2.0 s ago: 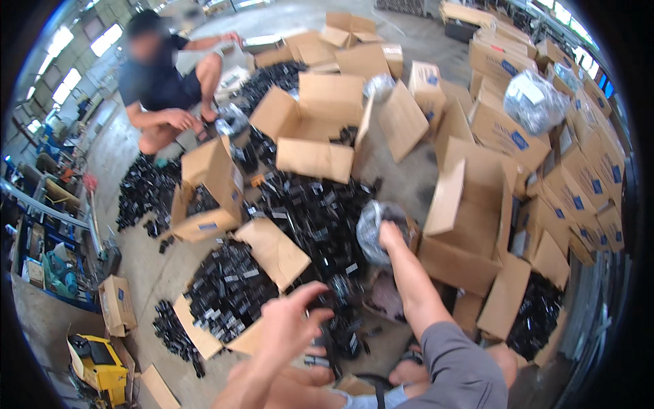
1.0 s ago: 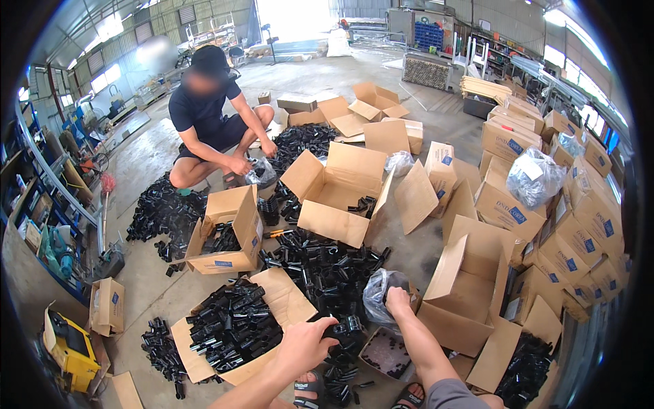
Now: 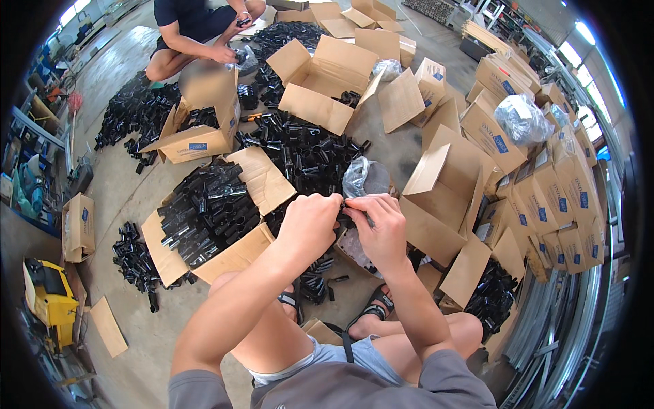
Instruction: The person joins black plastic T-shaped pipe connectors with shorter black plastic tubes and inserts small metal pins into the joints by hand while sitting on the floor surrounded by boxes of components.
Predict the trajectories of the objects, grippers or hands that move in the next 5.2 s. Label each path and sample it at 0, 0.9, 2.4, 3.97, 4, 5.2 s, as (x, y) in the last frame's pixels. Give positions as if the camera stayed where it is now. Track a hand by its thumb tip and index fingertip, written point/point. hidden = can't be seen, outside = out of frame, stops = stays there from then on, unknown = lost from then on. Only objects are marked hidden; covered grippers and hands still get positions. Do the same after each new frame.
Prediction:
black T-shaped pipe connector: (342, 208) (340, 210) (345, 201) (361, 208) (361, 209) (326, 167)
left hand: (331, 222)/(333, 207) (331, 224)/(332, 208) (334, 218)/(334, 197) (348, 224)/(345, 199) (347, 225)/(342, 200) (332, 185)/(332, 186)
right hand: (350, 210)/(353, 204) (350, 218)/(350, 210) (355, 202)/(360, 180) (368, 209)/(362, 217) (367, 208)/(362, 218) (368, 246)/(371, 243)

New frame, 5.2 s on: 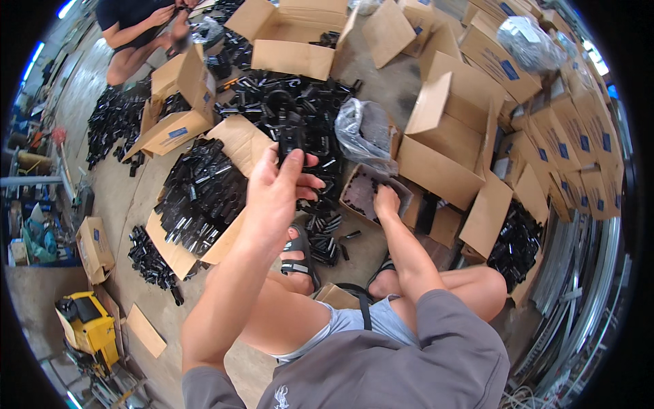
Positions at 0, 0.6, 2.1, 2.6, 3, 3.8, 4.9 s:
black T-shaped pipe connector: (288, 128) (307, 122) (310, 106) (319, 104) (321, 103) (337, 113) (335, 114)
left hand: (299, 149)/(303, 148) (314, 142)/(314, 136) (303, 136)/(290, 119) (307, 132)/(291, 113) (308, 132)/(288, 109) (324, 135)/(309, 110) (321, 136)/(309, 115)
right hand: (376, 194)/(380, 190) (372, 189)/(376, 187) (312, 118)/(336, 104) (322, 122)/(325, 111) (322, 118)/(325, 104) (334, 126)/(334, 119) (334, 125)/(333, 121)

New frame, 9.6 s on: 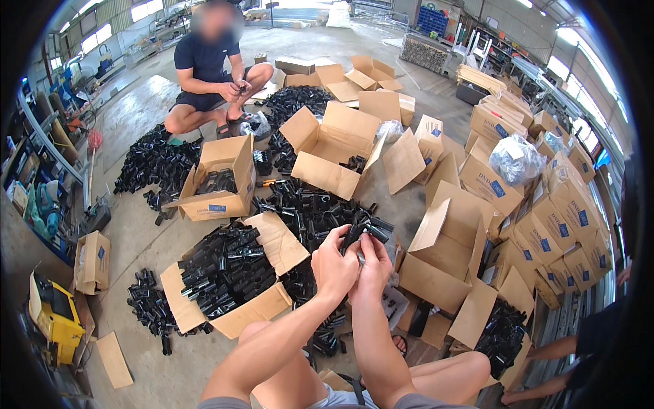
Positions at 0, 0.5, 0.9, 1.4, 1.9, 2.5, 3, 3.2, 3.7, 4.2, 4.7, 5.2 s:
black T-shaped pipe connector: (365, 225) (367, 228) (367, 229) (370, 229) (371, 229) (372, 228) (371, 229) (373, 230) (373, 230) (368, 234) (359, 253) (308, 242)
left hand: (354, 242)/(346, 228) (355, 243)/(349, 227) (355, 244)/(348, 228) (357, 244)/(352, 228) (359, 245)/(354, 227) (358, 243)/(353, 225) (357, 244)/(353, 226) (358, 244)/(354, 226) (360, 245)/(355, 228) (362, 255)/(353, 234) (352, 270)/(350, 252) (304, 256)/(305, 237)
right hand: (367, 236)/(366, 232) (369, 235)/(367, 230) (368, 236)/(366, 232) (369, 237)/(368, 233) (374, 237)/(371, 233) (371, 236)/(367, 233) (372, 237)/(369, 234) (372, 238)/(369, 235) (372, 239)/(370, 237) (395, 240)/(384, 241) (392, 249)/(379, 250) (362, 306)/(356, 306)

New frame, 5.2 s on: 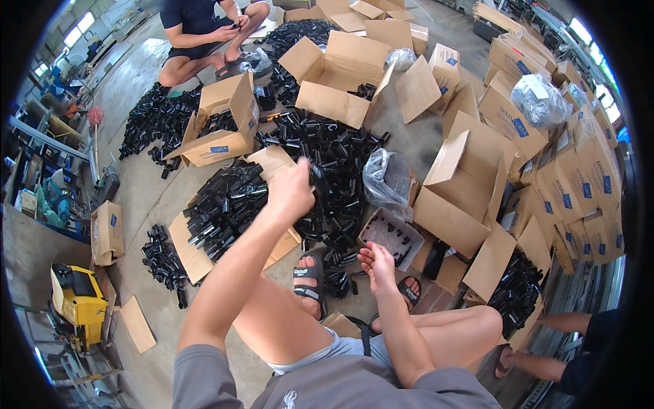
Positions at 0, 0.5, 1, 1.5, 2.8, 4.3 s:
black T-shaped pipe connector: hidden hidden hidden (339, 268) (333, 167) (370, 233)
short black plastic tube: hidden hidden hidden hidden (373, 278) (381, 224)
left hand: (306, 189)/(306, 168) (413, 295)/(436, 266) (333, 246)/(325, 245) (335, 285)/(334, 280) (327, 169)/(332, 164) (366, 253)/(368, 236)
right hand: (375, 243)/(368, 244) (361, 254)/(355, 254) (405, 249)/(400, 247) (527, 283)/(524, 274) (368, 277)/(367, 284) (370, 236)/(378, 217)

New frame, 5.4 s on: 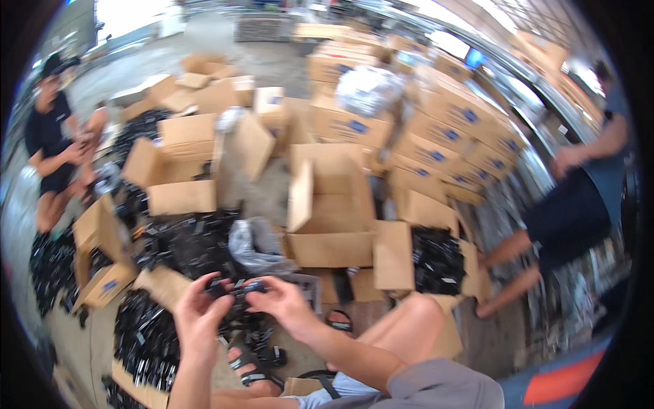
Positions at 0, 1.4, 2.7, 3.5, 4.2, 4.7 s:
black T-shaped pipe connector: (224, 289) (190, 278) (163, 269) (194, 261) (210, 266) (248, 298)
short black plastic tube: (252, 289) (211, 267) (185, 255) (223, 253) (240, 261) (259, 294)
small metal pin: hidden hidden (216, 255) (229, 274) stops
left hand: (227, 300)/(217, 276) (201, 291)/(185, 262) (158, 266)/(161, 259) (195, 268)/(184, 246) (217, 275)/(200, 246) (235, 281)/(240, 279)
right hand: (252, 292)/(246, 284) (267, 249)/(273, 247) (224, 260)/(224, 251) (236, 266)/(236, 262) (252, 271)/(244, 269) (261, 290)/(255, 287)

